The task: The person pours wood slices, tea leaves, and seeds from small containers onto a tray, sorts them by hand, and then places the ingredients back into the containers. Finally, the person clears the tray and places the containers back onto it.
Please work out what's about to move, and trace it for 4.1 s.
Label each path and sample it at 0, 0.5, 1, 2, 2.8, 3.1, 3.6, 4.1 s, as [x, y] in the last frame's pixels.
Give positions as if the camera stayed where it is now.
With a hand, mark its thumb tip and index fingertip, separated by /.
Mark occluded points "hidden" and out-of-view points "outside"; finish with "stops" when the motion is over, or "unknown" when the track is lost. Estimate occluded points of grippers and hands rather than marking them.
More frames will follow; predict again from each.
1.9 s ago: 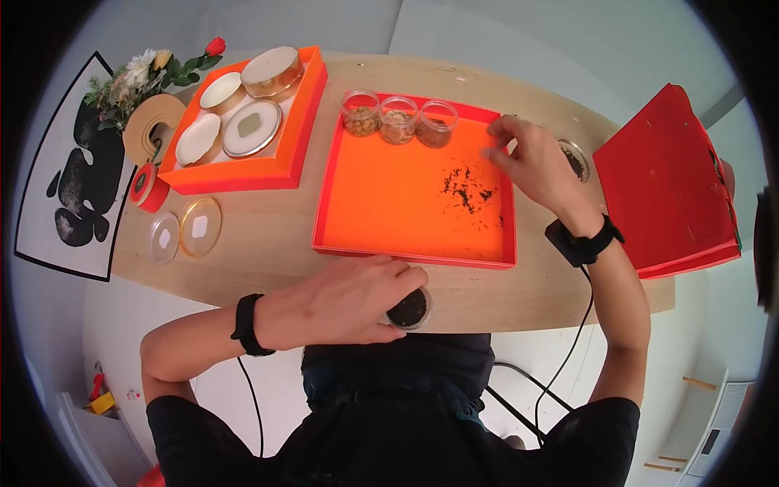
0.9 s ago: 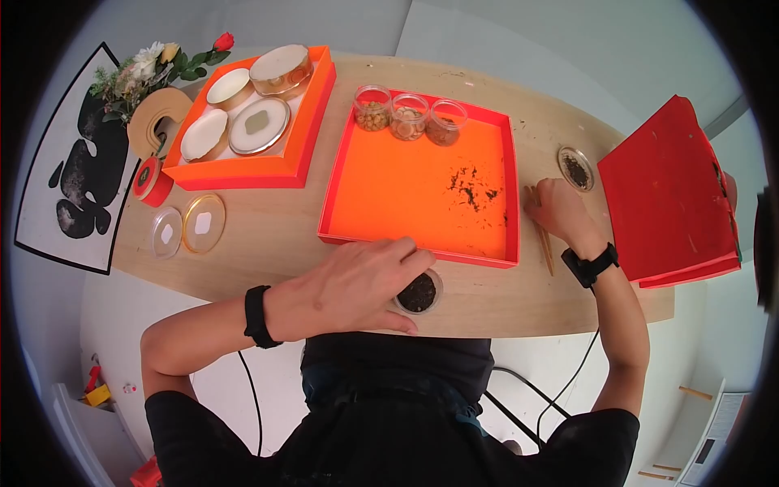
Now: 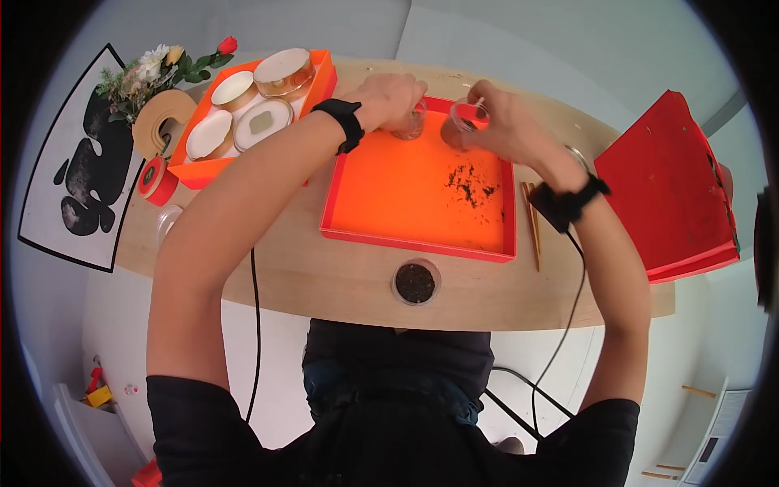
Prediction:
orange tray with red rim: [421, 180] [421, 180] [421, 180] [421, 180] [421, 180] [427, 170] [456, 93] [459, 59]
clear jar of reddish-brown pieces: [463, 127] [481, 279] [469, 282] stops
clear jar of pale wood slices: [409, 121] [399, 119] [354, 286] [360, 283] stops
clear jar of yellowish seeds: [372, 112] [372, 112] [372, 112] [376, 113] [300, 259] stops
left hand: [408, 125]/[409, 99] [396, 135]/[392, 88] [345, 314]/[353, 266] [364, 119]/[378, 93] [285, 287]/[301, 243] [292, 280]/[306, 211] [381, 89]/[368, 93] [367, 58]/[374, 54]
right hand: [457, 138]/[476, 107] [481, 300]/[488, 264] [480, 314]/[482, 252] [497, 305]/[514, 260] [509, 199]/[516, 197] [512, 188]/[513, 196] [531, 149]/[527, 159] [565, 169]/[569, 166]

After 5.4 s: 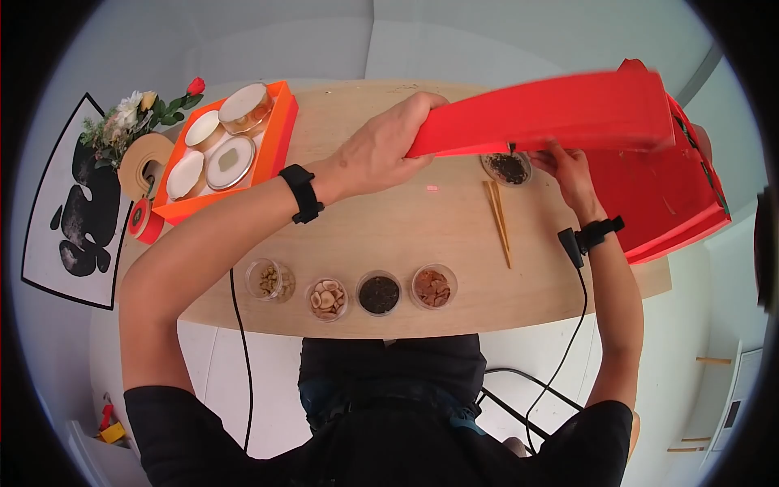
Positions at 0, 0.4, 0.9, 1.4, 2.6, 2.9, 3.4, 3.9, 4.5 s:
orange tray with red rim: [542, 116] [552, 175] [539, 123] [396, 100] [378, 175] stops
clear jar of reddish-brown pieces: [432, 286] [432, 286] [432, 286] [432, 286] [432, 286] [432, 286] [434, 285] [421, 147] [419, 136]
clear jar of yellowish seeds: [269, 280] [269, 280] [269, 280] [269, 280] [269, 280] [269, 280] [266, 278] [343, 152] [363, 140]
left hand: [430, 146]/[439, 109] [437, 175]/[459, 129] [428, 150]/[440, 107] [308, 134]/[306, 135] [303, 209]/[286, 202] [277, 242]/[252, 223] [268, 306]/[259, 253] [344, 172]/[333, 128] [362, 157]/[354, 118]
right hand: [547, 136]/[536, 139] [568, 145]/[553, 143] [556, 134]/[542, 141] [498, 111]/[508, 129] [458, 173]/[478, 194] [464, 185]/[492, 198] [430, 313]/[430, 265] [409, 163]/[426, 124] [407, 159]/[423, 123]

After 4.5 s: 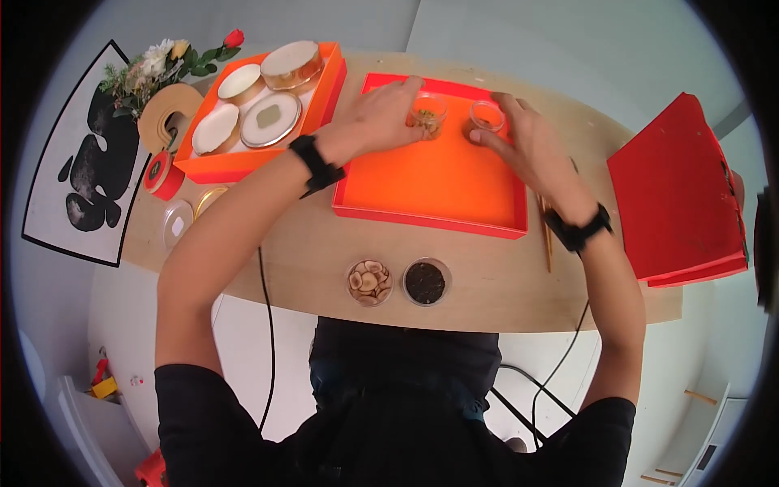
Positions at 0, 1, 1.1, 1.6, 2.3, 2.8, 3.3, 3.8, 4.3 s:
clear jar of dark tea leaves: [425, 281] [451, 249] [467, 217] [491, 158] [486, 158] [487, 158] [493, 127] [487, 123] [487, 124]
clear jar of reddish-brown pieces: [483, 123] [485, 121] [485, 121] [485, 121] [485, 121] [490, 118] [454, 117] stops
clear jar of pale wood slices: [369, 280] [374, 235] [380, 188] [390, 112] [387, 111] [387, 111] [387, 111] [387, 111] hidden
left hand: [421, 134]/[416, 91] [367, 266]/[383, 206] [376, 215]/[383, 156] [389, 123]/[389, 88] [424, 128]/[428, 87] [483, 132]/[494, 105] [448, 128]/[457, 95] [430, 124]/[439, 79] [396, 138]/[400, 75]
right hand: [473, 145]/[491, 111] [458, 278]/[453, 215] [474, 246]/[474, 181] [485, 172]/[497, 131] [478, 175]/[497, 129] [478, 175]/[496, 131] [484, 145]/[504, 111] [479, 139]/[500, 99] [483, 142]/[502, 99]

